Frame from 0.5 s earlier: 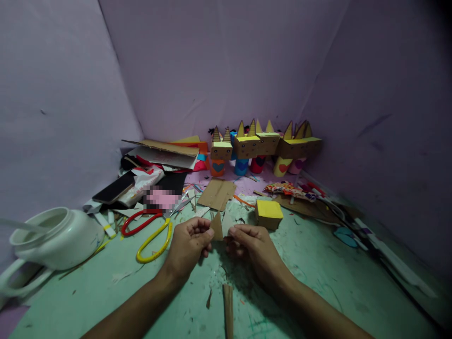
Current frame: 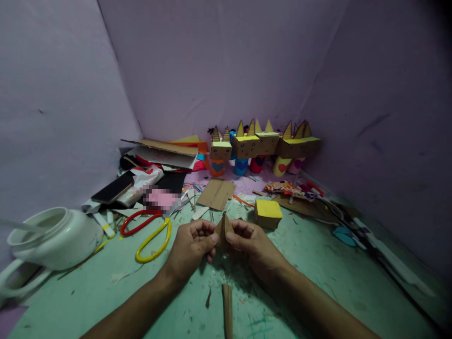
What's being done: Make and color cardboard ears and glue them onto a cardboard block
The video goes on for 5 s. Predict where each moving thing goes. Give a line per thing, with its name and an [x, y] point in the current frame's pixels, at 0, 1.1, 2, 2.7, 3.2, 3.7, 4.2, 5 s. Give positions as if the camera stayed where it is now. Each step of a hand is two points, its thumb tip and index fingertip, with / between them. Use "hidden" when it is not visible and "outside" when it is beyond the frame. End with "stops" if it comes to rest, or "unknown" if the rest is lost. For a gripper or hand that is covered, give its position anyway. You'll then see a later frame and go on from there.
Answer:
triangular brown cardboard ear: [220, 233] [220, 228] [223, 237] [224, 238] [223, 241] [228, 231] [222, 236] [222, 242]
triangular brown cardboard ear: [227, 230] [223, 227] [225, 235] [226, 236] [225, 238] [230, 229] [224, 235] [224, 241]
left hand: [222, 235]/[216, 233] [227, 237]/[218, 234] [226, 249]/[224, 247] [228, 248]/[223, 249] [225, 249]/[222, 249] [226, 244]/[223, 235] [219, 244]/[215, 245] [221, 248]/[218, 248]
right hand: [225, 234]/[221, 229] [223, 230]/[225, 240] [225, 235]/[225, 238] [227, 235]/[227, 242] [224, 238]/[225, 244] [230, 233]/[229, 230] [224, 242]/[227, 236] [219, 253]/[222, 248]

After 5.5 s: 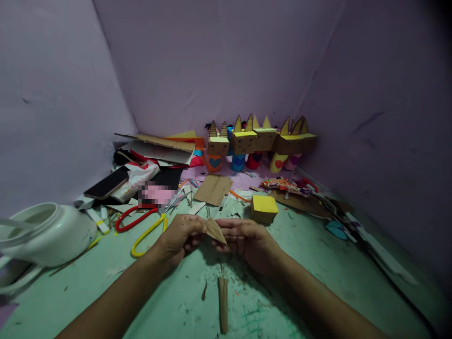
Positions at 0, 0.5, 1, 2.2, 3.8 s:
triangular brown cardboard ear: [215, 231] [219, 233] [230, 231] [240, 217] [239, 221]
triangular brown cardboard ear: [217, 232] [221, 233] [231, 230] [241, 215] [240, 220]
left hand: [208, 229]/[206, 231] [219, 238]/[215, 239] [219, 225]/[214, 231] [147, 224]/[151, 216] unknown
right hand: [231, 236]/[215, 223] [218, 240]/[218, 239] [228, 226]/[226, 227] [242, 219]/[238, 218] [236, 226]/[235, 230]

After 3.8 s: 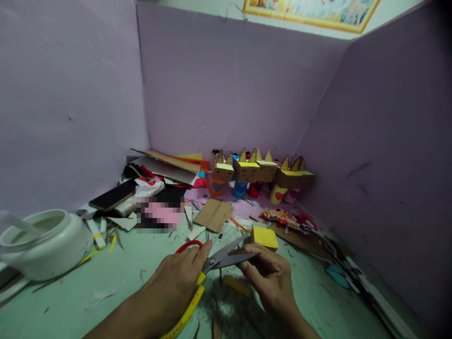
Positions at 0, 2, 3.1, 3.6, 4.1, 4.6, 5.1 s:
scissors with red and yellow handles: hidden [203, 271] [162, 228] stops
triangular brown cardboard ear: [241, 252] [237, 247] [218, 269] [221, 252] [211, 252] [254, 230] [257, 220]
triangular brown cardboard ear: [242, 251] [239, 246] [221, 269] [229, 250] [278, 233] [286, 218] [277, 221]
right hand: [238, 257]/[236, 263] [233, 253]/[236, 266] [215, 273]/[214, 264] [223, 256]/[220, 261] [275, 237]/[272, 239] [288, 223]/[282, 220] [280, 225]/[274, 219]

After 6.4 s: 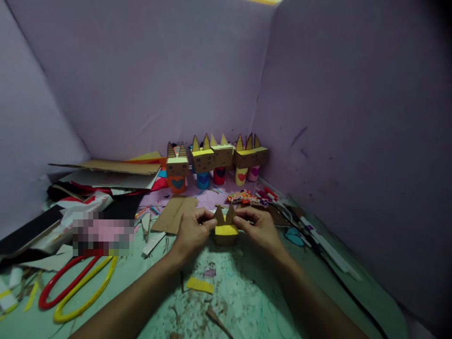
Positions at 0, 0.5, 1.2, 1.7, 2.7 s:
triangular brown cardboard ear: [219, 217] [213, 210] [159, 248] [165, 252] hidden
triangular brown cardboard ear: [230, 215] [239, 210] [176, 257] [181, 261] [181, 256]
left hand: [216, 221]/[217, 223] [214, 215]/[211, 218] [160, 253]/[157, 253] [162, 258]/[161, 258] [87, 277]/[102, 258]
right hand: [235, 219]/[230, 217] [240, 215]/[237, 211] [173, 261]/[185, 257] [179, 262]/[188, 256] [177, 265]/[185, 264]

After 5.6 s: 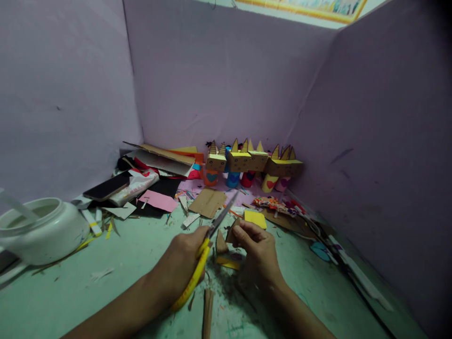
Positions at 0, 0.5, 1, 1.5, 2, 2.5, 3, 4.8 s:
scissors with red and yellow handles: [207, 241] [191, 219] [187, 216] [189, 216] [203, 230] [204, 232] [203, 232] [217, 258]
triangular brown cardboard ear: [234, 232] [224, 233] [219, 242] [224, 235] [219, 246] [228, 239] [233, 237] [241, 236]
left hand: [205, 250]/[215, 243] [201, 226]/[201, 215] [192, 230]/[196, 219] [203, 227]/[198, 215] [215, 246]/[214, 228] [216, 236]/[215, 232] [220, 236]/[214, 231] [204, 263]/[220, 242]
right hand: [232, 228]/[231, 230] [224, 237]/[222, 224] [223, 243]/[223, 234] [215, 243]/[223, 248] [211, 260]/[215, 261] [228, 236]/[228, 235] [225, 237]/[231, 241] [241, 232]/[244, 232]

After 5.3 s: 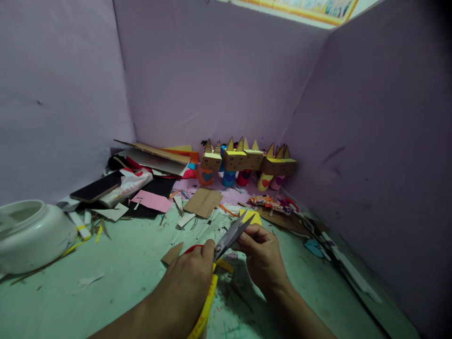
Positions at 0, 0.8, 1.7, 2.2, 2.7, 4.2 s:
scissors with red and yellow handles: [213, 261] [185, 227] [147, 220] stops
triangular brown cardboard ear: [172, 254] hidden hidden [162, 267] [164, 265] hidden
triangular brown cardboard ear: [238, 236] [228, 236] [227, 242] [213, 246] [215, 248] [214, 229]
left hand: [196, 265]/[214, 251] [184, 233]/[187, 231] [178, 249]/[179, 240] [167, 254]/[170, 242] [171, 249]/[166, 254] [181, 192]/[178, 190]
right hand: [237, 234]/[241, 233] [231, 232]/[235, 229] [223, 237]/[232, 237] [212, 256]/[220, 245] [212, 248]/[213, 253] [212, 235]/[210, 246]

